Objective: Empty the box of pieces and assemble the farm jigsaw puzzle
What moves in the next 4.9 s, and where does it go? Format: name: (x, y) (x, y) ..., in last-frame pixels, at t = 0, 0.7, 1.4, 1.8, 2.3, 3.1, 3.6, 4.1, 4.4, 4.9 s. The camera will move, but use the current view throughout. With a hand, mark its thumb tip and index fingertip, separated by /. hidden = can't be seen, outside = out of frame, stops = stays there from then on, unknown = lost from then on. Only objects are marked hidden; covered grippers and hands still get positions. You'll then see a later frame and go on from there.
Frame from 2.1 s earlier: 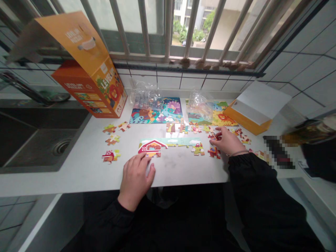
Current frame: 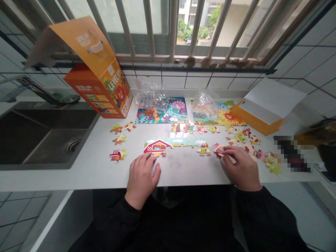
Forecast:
red barn-door puzzle piece with yellow and blue: (217, 148) (218, 141) stops
red and green barn-window puzzle piece: (118, 155) (118, 155) (118, 155) (119, 154) (127, 156) (170, 149) (170, 150) (174, 150) (175, 150) (166, 150)
left hand: (157, 164)/(156, 159) (136, 149)/(136, 144) (124, 128)/(108, 131) (117, 148)/(109, 145) (132, 159)/(125, 155) (174, 154)/(170, 146) (174, 154)/(171, 146) (178, 159)/(178, 143) (180, 165)/(179, 147) (174, 167)/(175, 151)
right hand: (224, 154)/(222, 155) (220, 158)/(218, 153) (222, 159)/(219, 156) (222, 159)/(220, 156) (221, 158)/(219, 156) (221, 158)/(219, 155) (221, 158)/(219, 155) (221, 158)/(219, 156) (222, 158)/(219, 155) (219, 164)/(216, 162)

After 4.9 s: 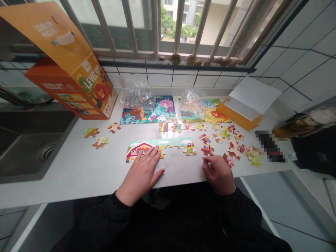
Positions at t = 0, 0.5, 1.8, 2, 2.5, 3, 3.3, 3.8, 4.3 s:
green pasture puzzle piece: (255, 160) (255, 160) (256, 156) (255, 155) (222, 154) (159, 151) (157, 150) (162, 152) (163, 150)
left hand: (162, 169)/(163, 152) (151, 171)/(154, 157) (152, 168)/(152, 155) (151, 168)/(152, 155) (151, 169)/(152, 156) (150, 169)/(152, 157) (150, 169)/(152, 157) (163, 171)/(163, 151) (165, 168)/(166, 151)
right hand: (205, 162)/(203, 160) (214, 161)/(212, 158) (251, 159)/(263, 159) (252, 161)/(265, 159) (226, 155)/(226, 146) (163, 148)/(161, 146) (163, 147)/(162, 149) (168, 169)/(169, 172) (190, 175)/(191, 178)

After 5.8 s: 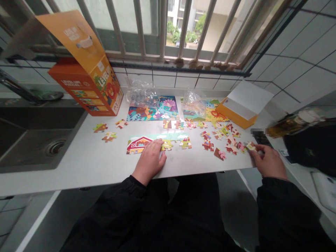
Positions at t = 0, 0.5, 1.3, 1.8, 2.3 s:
brown and pale yellow puzzle piece: (251, 147) (176, 143) (174, 150) (180, 150) (182, 149)
right hand: (250, 148)/(252, 146) (181, 150)/(176, 148) (179, 156)/(177, 156) (182, 156)/(181, 156) (184, 156)/(183, 155)

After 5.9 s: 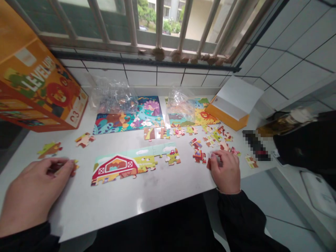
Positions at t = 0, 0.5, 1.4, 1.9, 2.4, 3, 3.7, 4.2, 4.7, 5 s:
lime green field puzzle piece: hidden hidden (208, 139) (160, 162) stops
right hand: (213, 156)/(213, 155) (213, 154)/(214, 152) (208, 146)/(210, 138) (169, 167)/(164, 166) (167, 167)/(163, 165) (165, 168)/(164, 166) (185, 152)/(183, 157) (171, 163)/(177, 169) (170, 163)/(177, 170) (167, 186)/(175, 192)

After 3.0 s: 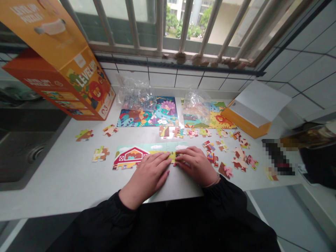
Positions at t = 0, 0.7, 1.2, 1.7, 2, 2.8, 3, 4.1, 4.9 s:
red barn-door puzzle piece with yellow and blue: (209, 146) (209, 146) (209, 146) (209, 146) (209, 146) (209, 146) (209, 146) (122, 171) (123, 170)
left hand: (167, 171)/(172, 162) (164, 166)/(168, 153) (166, 170)/(162, 171) (169, 197)/(160, 203) (155, 201)/(147, 209) (111, 156)/(110, 148) (109, 158)/(109, 149) (110, 179)/(114, 174) (115, 183)/(119, 177)
right hand: (177, 163)/(176, 161) (198, 150)/(196, 155) (184, 159)/(188, 166) (182, 159)/(189, 167) (178, 179)/(185, 187) (180, 176)/(184, 186) (193, 165)/(193, 168) (127, 177)/(128, 173) (123, 182)/(123, 171)

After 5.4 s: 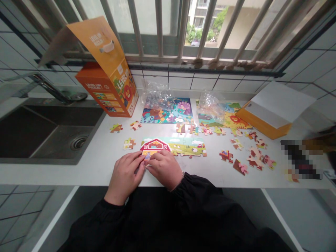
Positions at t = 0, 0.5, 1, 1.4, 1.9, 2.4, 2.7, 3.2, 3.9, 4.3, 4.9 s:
red barn-door puzzle piece with yellow and blue: (148, 157) (147, 156) (148, 157) (148, 157) (149, 156) (149, 155) (149, 156) (149, 155) (149, 156) (156, 154) (156, 154)
left hand: (143, 164)/(146, 157) (143, 163)/(145, 157) (145, 164)/(148, 157) (143, 164)/(147, 156) (144, 164)/(148, 158) (145, 164)/(148, 158) (145, 165)/(148, 159) (144, 165)/(148, 160) (141, 165)/(145, 161) (147, 169)/(150, 162) (139, 166)/(137, 174)
right hand: (146, 165)/(147, 165) (146, 164)/(150, 164) (148, 163)/(150, 164) (147, 163)/(150, 164) (148, 164)/(150, 164) (147, 165)/(150, 164) (148, 164)/(151, 165) (151, 163)/(150, 162) (176, 163)/(174, 156) (196, 160)/(195, 152) (198, 161)/(195, 155)

